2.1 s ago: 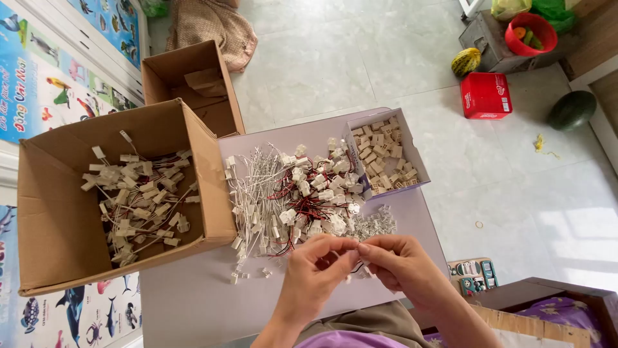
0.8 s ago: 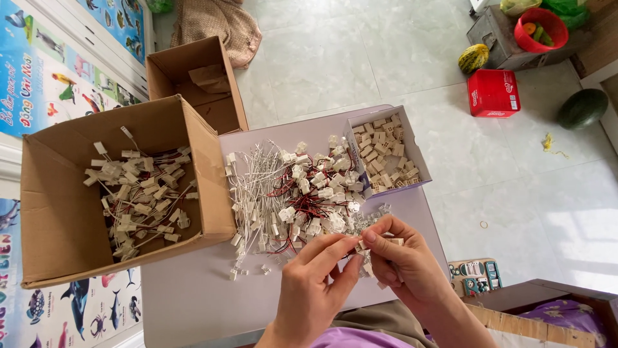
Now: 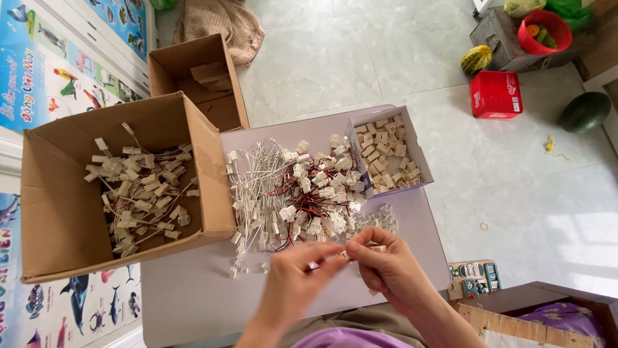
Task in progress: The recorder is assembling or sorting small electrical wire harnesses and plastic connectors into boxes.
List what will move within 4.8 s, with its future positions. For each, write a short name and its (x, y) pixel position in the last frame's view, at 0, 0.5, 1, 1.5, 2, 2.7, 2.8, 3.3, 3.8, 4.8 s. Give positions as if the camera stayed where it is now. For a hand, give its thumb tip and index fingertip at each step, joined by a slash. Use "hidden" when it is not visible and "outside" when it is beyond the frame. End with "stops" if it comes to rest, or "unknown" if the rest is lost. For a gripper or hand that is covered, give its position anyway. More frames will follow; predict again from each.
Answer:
red-black wire harness with white plug: (338, 257) (329, 283) (326, 301) (346, 269) (343, 263) (345, 246) (345, 246) (342, 248) (339, 247) (400, 254)
white wire with white plug: hidden hidden (299, 250) (331, 235) (333, 237) (335, 250) (337, 250) (320, 270) (333, 249) (380, 285)
handful of beige connector housings: (378, 249) (379, 241) (380, 232) (381, 221) (375, 229) (384, 229) (385, 230) (379, 237) (373, 243) hidden
left hand: (341, 262)/(341, 248) (245, 268)/(240, 267) (289, 237)/(298, 238) (327, 247)/(333, 253) (326, 236)/(336, 245) (334, 253)/(333, 267) (334, 256)/(332, 268) (331, 251)/(332, 266) (332, 248)/(339, 253) (365, 279)/(356, 265)
right hand: (355, 242)/(358, 249) (332, 244)/(332, 259) (302, 269)/(310, 279) (349, 214)/(334, 221) (346, 218)/(339, 228) (356, 214)/(344, 225) (355, 215)/(344, 224) (346, 225)/(338, 227) (341, 228)/(335, 227) (418, 215)/(409, 232)

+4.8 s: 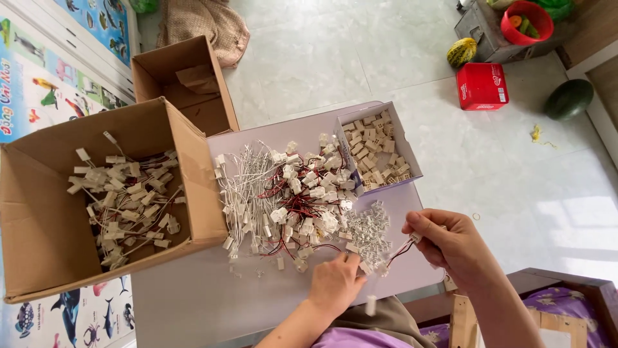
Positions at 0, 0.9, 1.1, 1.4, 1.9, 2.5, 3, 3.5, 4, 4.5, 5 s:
red-black wire harness with white plug: (398, 254) (353, 249) (354, 249) (347, 248) (350, 246) hidden hidden hidden hidden hidden hidden
white wire with white plug: (379, 286) (345, 235) hidden hidden hidden hidden hidden hidden hidden hidden hidden
red-black wire harness with white plug: (317, 249) (317, 249) (317, 249) (317, 249) (317, 249) (317, 249) (311, 259) (311, 267) (320, 261) (316, 271) (330, 294)
handful of beige connector housings: hidden (403, 242) (400, 241) (406, 242) (402, 240) (401, 238) (369, 264) (338, 289) (358, 278) (355, 286) (392, 257)
left hand: (364, 280)/(355, 266) (358, 255)/(357, 240) (358, 253)/(355, 240) (354, 250)/(351, 237) (354, 255)/(352, 238) (165, 197)/(146, 184) (308, 261)/(311, 271) (295, 250)/(301, 251) (279, 230)/(304, 235) (308, 244)/(316, 242) (329, 264)/(339, 263)
right hand: (414, 214)/(406, 232) (379, 234)/(371, 238) (372, 235)/(374, 234) (377, 233)/(375, 236) (370, 234)/(368, 239) (399, 202)/(384, 210) (311, 272)/(309, 276) (312, 296)/(329, 294) (323, 290)/(326, 295) (319, 299)/(322, 295) (354, 245)/(347, 256)

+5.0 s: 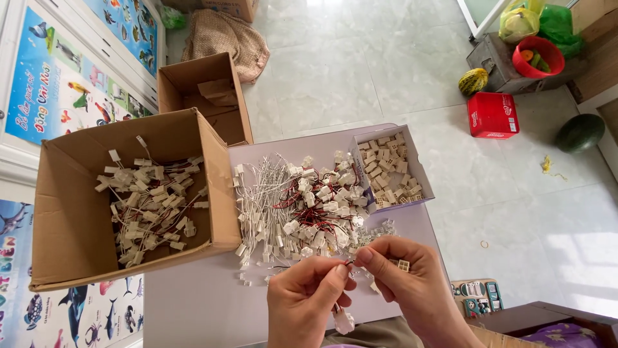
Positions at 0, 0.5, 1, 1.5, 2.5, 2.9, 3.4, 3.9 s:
red-black wire harness with white plug: (340, 298) (325, 287) (341, 296) (330, 277) (342, 270) (343, 264) (414, 269) (394, 295)
handful of beige connector housings: (402, 266) (373, 275) (360, 299) (376, 303) (382, 261) (384, 260) hidden hidden
beige connector housing: hidden (366, 261) (349, 257) (358, 257) (347, 264) (346, 259) (438, 253) hidden
left hand: (340, 269)/(349, 269) (326, 264)/(329, 272) (341, 266)/(345, 275) (329, 267)/(331, 279) (336, 273)/(333, 283) (343, 266)/(339, 275) (376, 277)/(373, 274) (371, 274)/(369, 271)
right hand: (365, 252)/(358, 263) (378, 238)/(356, 241) (356, 252)/(348, 246) (374, 252)/(367, 256) (357, 261)/(351, 258) (359, 255)/(353, 253) (449, 238)/(439, 242) (403, 262)/(398, 266)

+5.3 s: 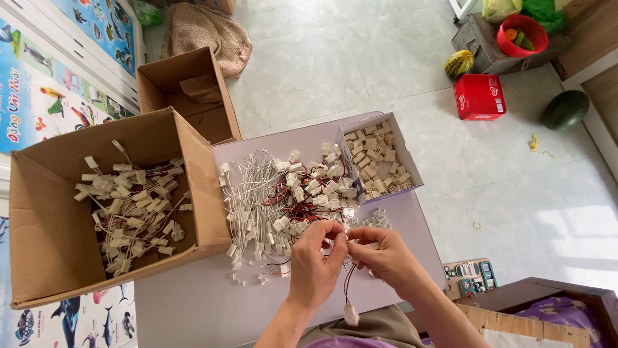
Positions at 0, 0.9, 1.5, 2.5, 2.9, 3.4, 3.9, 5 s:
red-black wire harness with white plug: (348, 280) (342, 263) (345, 250) (345, 244) (352, 245) (419, 214) (415, 226) (329, 265)
beige connector housing: (348, 240) (350, 239) (354, 242) (351, 240) (357, 241) (448, 217) (442, 218) (343, 251)
left hand: (342, 234)/(340, 232) (345, 243)/(349, 234) (351, 251)/(351, 234) (346, 249)/(343, 234) (353, 249)/(352, 234) (387, 308)/(383, 309) (378, 272)/(381, 260) (280, 242)/(266, 241)
right hand: (350, 244)/(344, 239) (356, 235)/(352, 242) (366, 227)/(365, 238) (362, 228)/(360, 237) (366, 226)/(365, 237) (463, 202)/(456, 211) (457, 203)/(447, 212) (346, 230)/(342, 244)

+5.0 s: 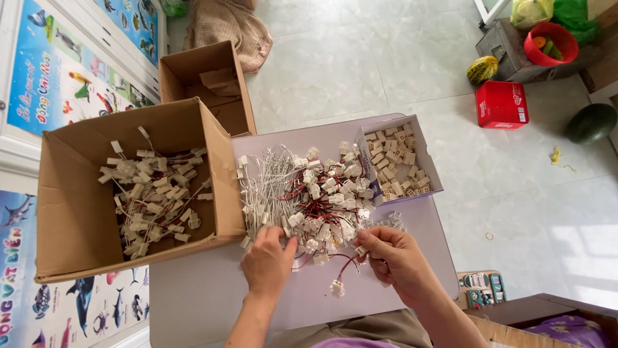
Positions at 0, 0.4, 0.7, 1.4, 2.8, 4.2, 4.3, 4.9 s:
red-black wire harness with white plug: (346, 265) (328, 272) (327, 276) (366, 308) (333, 264) (349, 277) (351, 274) (338, 272)
white wire with white plug: hidden hidden (289, 255) (312, 236) (315, 235) (302, 282) (303, 283) (311, 255)
beige connector housing: (360, 251) (339, 254) (335, 260) (349, 282) hidden (350, 251) (351, 252) (343, 248)
left hand: (295, 238)/(282, 237) (293, 237)/(285, 244) (290, 241)/(284, 242) (280, 231)/(292, 231) (303, 245)/(310, 238) (316, 245)/(330, 253) (311, 244)/(331, 251) (316, 252)/(316, 265)
right hand: (365, 231)/(360, 244) (341, 237)/(336, 252) (334, 243)/(328, 254) (332, 263)/(327, 274) (329, 233)/(327, 223) (339, 228)/(331, 237) (340, 228)/(332, 237) (343, 224)/(325, 232)

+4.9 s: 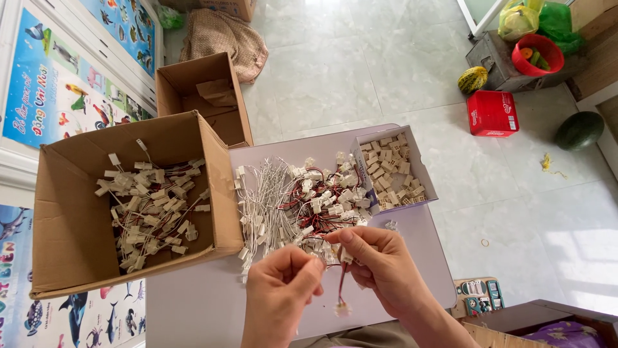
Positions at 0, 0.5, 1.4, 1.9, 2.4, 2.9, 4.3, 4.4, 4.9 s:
red-black wire harness with white plug: (342, 282) (348, 267) (334, 267) (342, 266) (342, 262) (349, 261) (385, 270) (383, 270) (376, 253)
white wire with white plug: (315, 265) (331, 264) (320, 270) (333, 262) (336, 262) (326, 309) (383, 302) (379, 302) (376, 251)
beige connector housing: (347, 257) hidden hidden hidden hidden hidden hidden hidden (386, 243)
left hand: (319, 262)/(320, 275) (331, 271)/(321, 278) (324, 268)/(322, 282) (332, 268)/(337, 276) (340, 267)/(330, 272) (343, 260)/(341, 263) (375, 246)/(379, 233) (378, 249)/(384, 240) (384, 258)/(380, 242)
right hand: (346, 234)/(328, 241) (351, 230)/(340, 238) (343, 242)/(334, 242) (341, 241)/(335, 237) (346, 245)/(339, 241) (356, 242)/(348, 242) (391, 242)/(379, 247) (391, 243)/(380, 247) (394, 231)/(394, 242)

